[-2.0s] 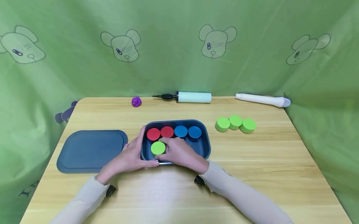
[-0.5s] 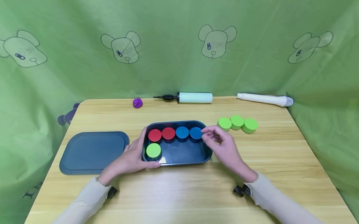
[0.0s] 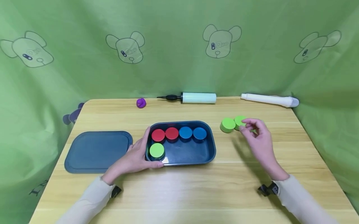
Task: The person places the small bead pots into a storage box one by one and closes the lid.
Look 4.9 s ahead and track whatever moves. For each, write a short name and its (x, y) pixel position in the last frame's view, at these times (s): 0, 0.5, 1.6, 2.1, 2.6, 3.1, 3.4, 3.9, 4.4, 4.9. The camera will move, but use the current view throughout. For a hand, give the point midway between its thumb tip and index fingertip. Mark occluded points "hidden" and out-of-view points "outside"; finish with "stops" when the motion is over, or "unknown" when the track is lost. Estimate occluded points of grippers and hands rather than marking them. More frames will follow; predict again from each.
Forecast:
green-lidded bead pot: (254, 126) (254, 126) (256, 125) (243, 129) (221, 137) (197, 142) (186, 145) (178, 149) (173, 149) (171, 147)
right hand: (249, 124) (267, 123) (266, 124) (252, 128) (229, 136) (206, 141) (194, 146) (185, 148) stops

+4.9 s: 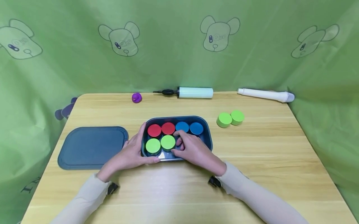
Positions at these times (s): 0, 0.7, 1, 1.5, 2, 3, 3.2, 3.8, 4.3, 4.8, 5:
green-lidded bead pot: (237, 118) (237, 118) (237, 118) (237, 118) (237, 118) (240, 118) (243, 118) (243, 118) (227, 123) (205, 132) (199, 134)
right hand: (182, 143) (195, 137) (212, 127) (248, 112) (250, 112) (247, 118) (251, 117) (252, 118) (235, 124) (213, 133) (207, 135)

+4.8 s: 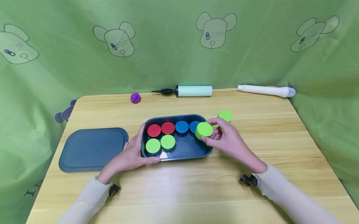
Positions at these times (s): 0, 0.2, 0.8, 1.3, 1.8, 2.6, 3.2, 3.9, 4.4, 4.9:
green-lidded bead pot: (204, 131) (198, 133) (187, 139) (184, 141) stops
green-lidded bead pot: (225, 116) (225, 116) (225, 116) (225, 116) (225, 116) (225, 116) (225, 117) (226, 118) (223, 121) (211, 130)
right hand: (212, 132) (207, 134) (195, 140) (193, 140) (195, 140) (224, 120) (233, 114) (234, 117) (231, 120) (219, 129)

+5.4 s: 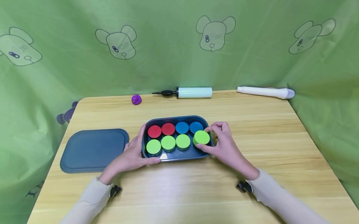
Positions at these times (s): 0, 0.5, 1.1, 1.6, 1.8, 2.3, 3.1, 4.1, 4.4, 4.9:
dark blue storage box lid: (95, 151) (95, 151) (95, 151) (95, 151) (95, 151) (95, 151) (94, 151) (102, 147) (103, 142) (95, 137)

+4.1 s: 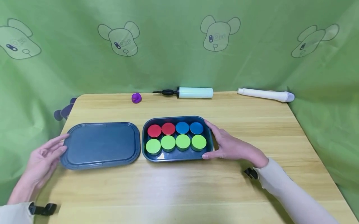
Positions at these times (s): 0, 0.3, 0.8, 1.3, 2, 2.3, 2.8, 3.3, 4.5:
dark blue storage box lid: (100, 146) (102, 141) (95, 134) (117, 130) (157, 127) (171, 129) (177, 126) (178, 121) (176, 136)
left hand: (78, 141) (77, 138) (65, 133) (89, 127) (130, 122) (144, 123) (150, 125) (148, 126) (157, 134)
right hand: (212, 136) (212, 137) (212, 137) (212, 136) (211, 119) (212, 121) (222, 118) (224, 123) (214, 128)

